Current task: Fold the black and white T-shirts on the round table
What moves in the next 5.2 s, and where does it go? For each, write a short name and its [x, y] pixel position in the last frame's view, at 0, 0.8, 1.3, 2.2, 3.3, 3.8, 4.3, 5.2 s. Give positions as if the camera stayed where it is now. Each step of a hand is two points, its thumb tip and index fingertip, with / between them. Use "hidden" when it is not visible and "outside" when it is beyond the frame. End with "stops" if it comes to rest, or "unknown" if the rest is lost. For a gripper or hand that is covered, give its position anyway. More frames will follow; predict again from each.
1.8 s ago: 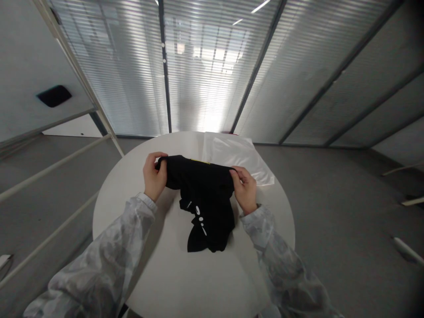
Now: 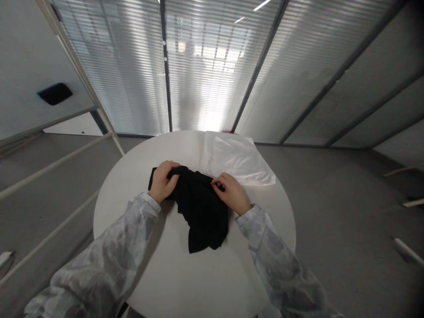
black printed T-shirt: [200, 203] [199, 200] [193, 203] [199, 177] [194, 167] [192, 174] [208, 172] [195, 188]
left hand: [176, 173]/[180, 170] [167, 169]/[166, 172] [167, 166]/[166, 172] [169, 140]/[166, 147] [152, 152]/[151, 147] [192, 143]/[194, 139] [177, 187]/[177, 178] [157, 189]/[160, 184]
right hand: [214, 185]/[212, 184] [231, 172]/[227, 178] [203, 198]/[202, 193] [235, 145]/[237, 145] [254, 146]/[259, 143] [189, 160]/[190, 152] [224, 151]/[225, 144] [229, 166]/[224, 163]

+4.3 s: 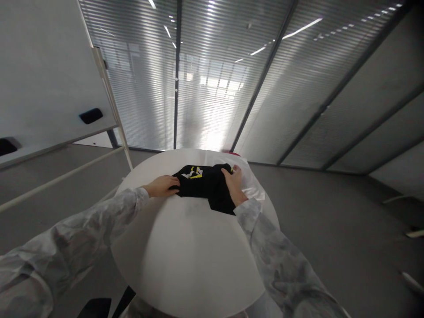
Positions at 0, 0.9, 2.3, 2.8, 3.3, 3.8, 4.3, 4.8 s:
black printed T-shirt: [207, 184] [196, 194] [204, 203] [205, 206] [194, 193] [196, 182] [196, 185] [196, 188]
left hand: [180, 195]/[180, 188] [168, 192]/[169, 189] [178, 151]/[175, 148] [187, 199]/[177, 200] [175, 213]/[178, 201] [187, 191]/[184, 196] [195, 207]/[193, 200] [191, 194]/[183, 202]
right hand: [220, 168]/[221, 162] [222, 179]/[219, 177] [225, 152]/[229, 147] [222, 189]/[226, 189] [216, 219]/[216, 214] [200, 218]/[208, 199] [201, 205]/[200, 206] [204, 196]/[203, 195]

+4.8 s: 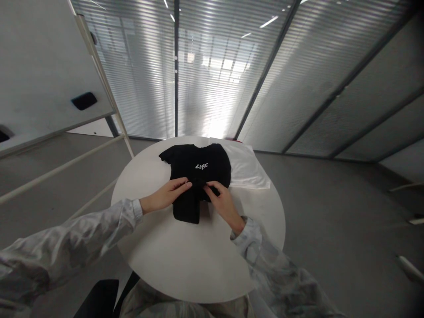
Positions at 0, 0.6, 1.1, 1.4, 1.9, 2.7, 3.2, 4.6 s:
black printed T-shirt: [197, 178] [196, 183] [200, 197] [200, 197] [199, 202] [196, 203] [196, 202] [199, 206]
left hand: [191, 184]/[184, 192] [188, 231]/[192, 219] [148, 215]/[152, 222] [160, 210]/[158, 213] [170, 186]/[163, 185] [165, 154]/[162, 154] [156, 150]/[153, 150] [174, 155]/[167, 158]
right hand: [206, 186]/[205, 184] [218, 184]/[217, 181] [255, 222]/[248, 217] [248, 219]/[246, 223] [228, 166]/[232, 165] [214, 162]/[217, 159] [236, 148]/[236, 149] [226, 149]/[230, 152]

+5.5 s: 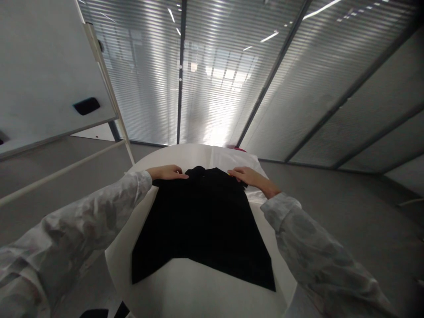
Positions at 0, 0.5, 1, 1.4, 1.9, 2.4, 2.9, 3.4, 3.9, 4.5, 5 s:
black printed T-shirt: [202, 218] [202, 218] [202, 209] [202, 212] [203, 212] [200, 210] [201, 212] [204, 207] [203, 211] [197, 226] [195, 224]
left hand: [188, 177]/[182, 179] [183, 185]/[178, 187] [180, 151]/[177, 147] [175, 166]/[172, 159] [173, 165]/[175, 161] [194, 161]/[193, 155] [183, 160]/[180, 152] [183, 239]/[189, 224] [164, 259]/[169, 258] [162, 174]/[157, 172] [156, 154]/[153, 157]
right hand: [230, 174]/[232, 178] [228, 182]/[229, 180] [235, 149]/[239, 145] [233, 167]/[238, 166] [232, 165]/[232, 162] [215, 162]/[214, 154] [226, 163]/[231, 156] [231, 230]/[231, 224] [235, 270]/[235, 271] [229, 199]/[227, 201] [222, 200]/[220, 201]

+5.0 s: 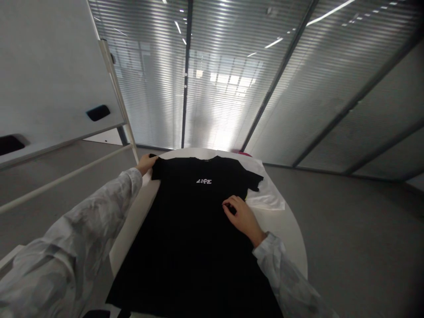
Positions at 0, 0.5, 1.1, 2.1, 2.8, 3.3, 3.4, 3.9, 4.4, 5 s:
black printed T-shirt: [197, 230] [200, 231] [193, 232] [199, 237] [202, 239] [205, 233] [204, 233] [203, 233] [202, 233] [200, 228]
left hand: [160, 158]/[158, 161] [198, 177]/[200, 170] [168, 189]/[161, 189] [156, 226]/[156, 221] [153, 262]/[164, 250] [170, 302]/[183, 289] [171, 312]/[184, 297] outside/[193, 309] [185, 168]/[179, 173] [176, 159]/[175, 161]
right hand: [225, 206]/[223, 207] [225, 207]/[222, 207] [197, 179]/[204, 176] [209, 161]/[210, 161] [208, 165]/[212, 159] unknown

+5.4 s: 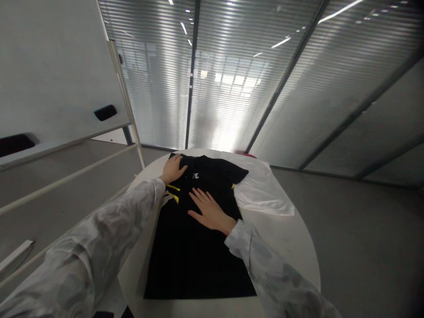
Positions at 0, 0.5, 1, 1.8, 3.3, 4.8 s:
black printed T-shirt: [199, 223] [199, 226] [199, 226] [202, 225] [188, 228] [190, 223]
left hand: [185, 166]/[182, 158] [192, 180]/[189, 169] [193, 186]/[190, 171] [192, 185]/[190, 172] [186, 165]/[183, 165] [189, 168]/[188, 166]
right hand: [188, 212]/[188, 194] [178, 260]/[176, 230] [172, 311]/[171, 280] [225, 156]/[229, 153] [223, 252]/[218, 253] [209, 163]/[211, 156]

